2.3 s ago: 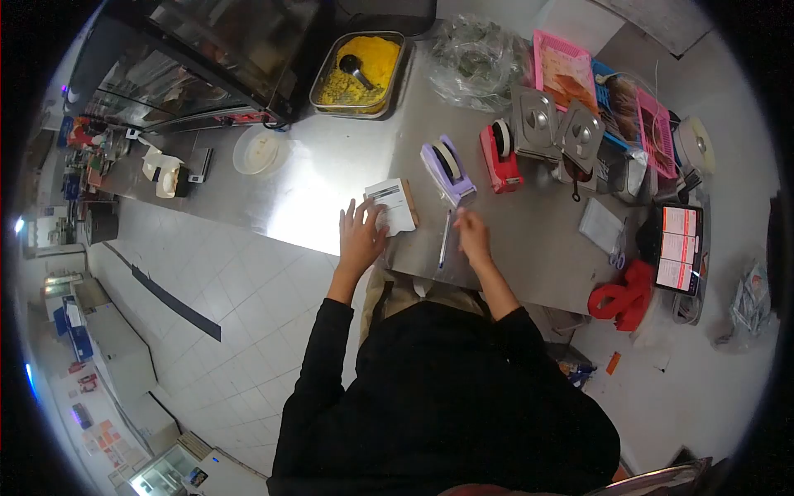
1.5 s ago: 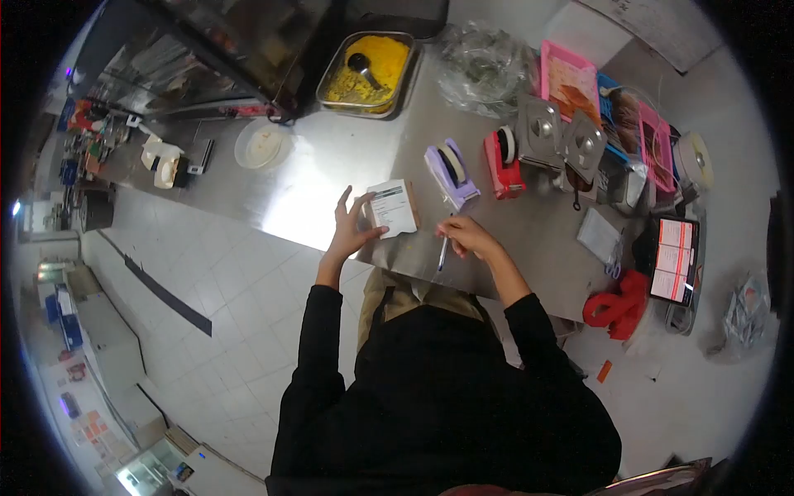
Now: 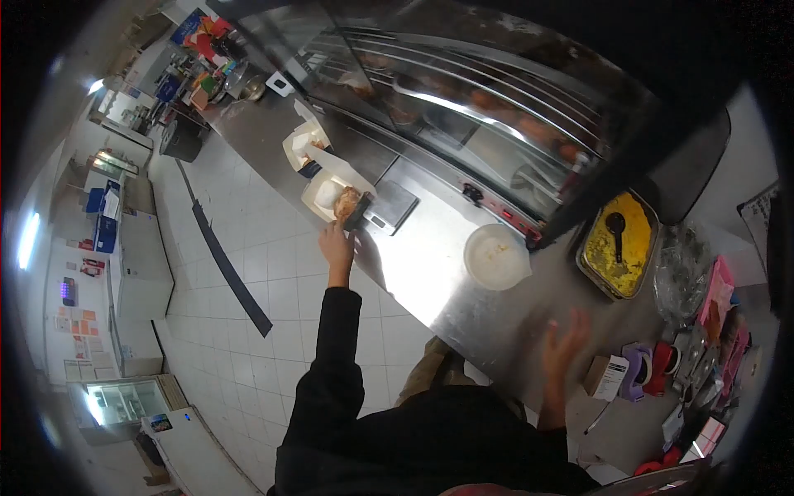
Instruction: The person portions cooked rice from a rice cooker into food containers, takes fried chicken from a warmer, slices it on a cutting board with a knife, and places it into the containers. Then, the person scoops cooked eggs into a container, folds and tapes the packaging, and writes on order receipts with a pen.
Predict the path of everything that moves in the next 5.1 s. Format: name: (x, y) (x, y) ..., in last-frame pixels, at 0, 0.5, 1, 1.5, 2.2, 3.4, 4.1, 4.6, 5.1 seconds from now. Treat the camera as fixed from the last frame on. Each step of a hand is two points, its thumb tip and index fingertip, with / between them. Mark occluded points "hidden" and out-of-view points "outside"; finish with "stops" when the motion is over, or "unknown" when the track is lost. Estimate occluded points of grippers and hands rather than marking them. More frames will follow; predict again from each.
open paper meal box with rice and fried chicken: (337, 198) (340, 231) (413, 298) (535, 365) (572, 353) stops
white printed order receipt: hidden outside outside (589, 220) (666, 293) (668, 292) (689, 361) (699, 377) (685, 362)
left hand: (352, 233)/(343, 223) (364, 274)/(361, 257) (242, 36)/(229, 31) (576, 228)/(596, 145) (679, 341)/(702, 272) (685, 343)/(702, 274) (686, 415)/(726, 352) (701, 413)/(726, 370) (694, 390)/(708, 349)
right hand: (553, 325)/(571, 311) (371, 251)/(383, 266) (451, 318)/(450, 335) (557, 378)/(550, 386) (638, 265)/(637, 268) (692, 263)/(698, 255) (702, 396)/(696, 396) (708, 413)/(706, 410) (715, 325)/(719, 322)

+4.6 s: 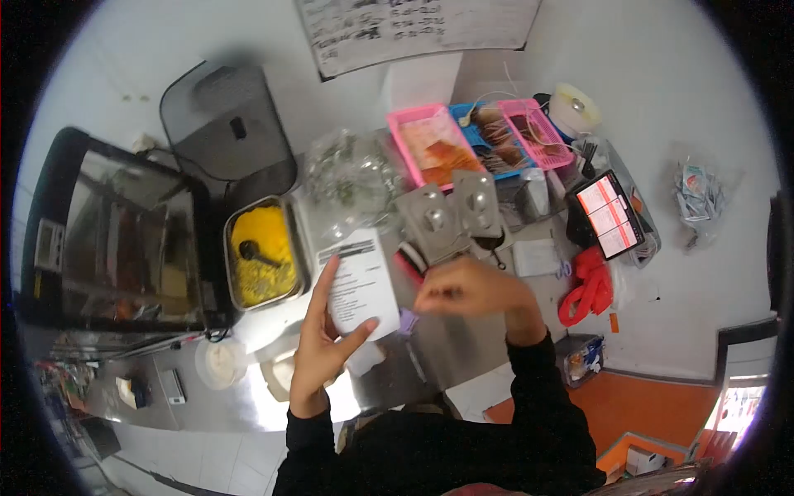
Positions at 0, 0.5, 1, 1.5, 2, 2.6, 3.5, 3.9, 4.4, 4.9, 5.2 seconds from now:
white printed order receipt: (360, 286) (364, 272) (329, 294) (216, 382) (187, 430) (239, 413) (353, 393) (355, 396) (401, 386) (410, 361) (414, 363)
ballpoint pen: (416, 361) (416, 361) (416, 361) (416, 361) (416, 361) (409, 354) (397, 389) (396, 393) (451, 369) (505, 340) (507, 318)
orange sauce packet: hidden (442, 153) (460, 140) (357, 300) (272, 360) stops
left hand: (376, 330)/(338, 261) (386, 294)/(341, 252) (352, 316)/(304, 278) (237, 401)/(193, 378) (199, 441)/(168, 426) (249, 428)/(222, 404) (356, 406)/(348, 388) (357, 411)/(345, 395) (403, 404)/(392, 383) (414, 379)/(404, 360) (417, 379)/(410, 361)
right hand: (430, 292)/(429, 290) (449, 159)/(451, 151) (471, 120)/(461, 122) (348, 290)/(350, 291) (269, 374)/(272, 370) (407, 363)/(407, 352) (394, 390)/(390, 386) (398, 401)/(390, 397) (525, 396)/(528, 393) (501, 336)/(504, 333) (499, 316)/(507, 309)

